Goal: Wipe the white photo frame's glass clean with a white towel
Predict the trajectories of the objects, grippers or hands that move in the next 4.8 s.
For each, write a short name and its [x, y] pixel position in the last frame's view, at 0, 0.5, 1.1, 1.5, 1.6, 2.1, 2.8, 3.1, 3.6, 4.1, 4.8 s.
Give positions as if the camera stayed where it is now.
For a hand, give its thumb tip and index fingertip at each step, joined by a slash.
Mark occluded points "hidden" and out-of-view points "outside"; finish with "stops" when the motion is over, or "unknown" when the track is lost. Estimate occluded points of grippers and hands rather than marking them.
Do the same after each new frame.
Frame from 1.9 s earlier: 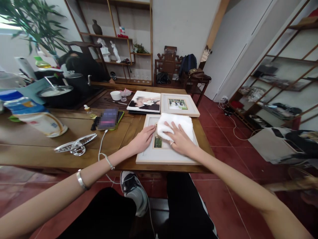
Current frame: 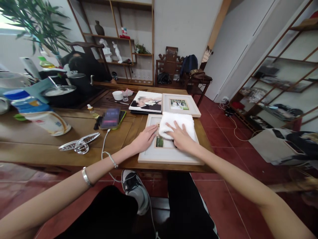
white towel: [177, 126] [166, 141] [194, 111] [166, 117] [175, 118] [202, 142] [190, 122] [200, 154] [187, 123] [188, 153] [178, 127]
left hand: [156, 133]/[159, 128] [150, 129]/[153, 123] [158, 136]/[160, 128] [160, 137]/[160, 130] [160, 137]/[159, 129] [159, 137]/[158, 128] [159, 137]/[158, 129] [158, 137]/[159, 129] [159, 138]/[160, 129] [158, 137]/[159, 129] [156, 135]/[159, 129]
right hand: [178, 139]/[163, 132] [165, 159]/[152, 153] [198, 123]/[188, 114] [168, 127]/[156, 125] [177, 128]/[166, 126] [202, 157]/[185, 150] [187, 134]/[177, 128] [196, 172]/[179, 162] [183, 133]/[173, 124] [188, 172]/[169, 163] [176, 139]/[164, 133]

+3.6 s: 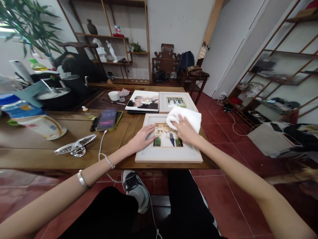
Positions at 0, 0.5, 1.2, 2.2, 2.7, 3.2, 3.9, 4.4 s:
white towel: [184, 120] [186, 151] [176, 124] [171, 123] [189, 142] [183, 121] [171, 145] [187, 122]
left hand: [156, 137]/[157, 128] [156, 136]/[156, 128] [154, 134]/[157, 128] [152, 133]/[157, 128] [151, 133]/[156, 128] [151, 131]/[154, 125] [149, 131]/[152, 122] [154, 135]/[157, 128]
right hand: [180, 131]/[170, 122] [186, 169]/[167, 162] [173, 138]/[161, 132] [168, 136]/[157, 130] [188, 161]/[174, 155] [177, 132]/[167, 123] [173, 165]/[157, 161] [200, 135]/[187, 129]

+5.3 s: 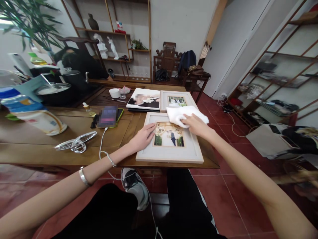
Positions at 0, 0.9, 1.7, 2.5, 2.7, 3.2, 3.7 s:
white towel: [186, 116] [189, 121] [186, 134] [195, 140] stops
left hand: [155, 133]/[157, 126] [155, 133]/[157, 127] [153, 131]/[156, 126] [149, 129]/[149, 119] [149, 129]/[145, 120] [150, 133]/[149, 137] [151, 135]/[150, 137]
right hand: [192, 125]/[180, 125] [186, 134]/[176, 122] [195, 148]/[175, 142] [208, 159]/[186, 158] [203, 162]/[188, 161] [201, 162]/[188, 157] [200, 162]/[189, 157]

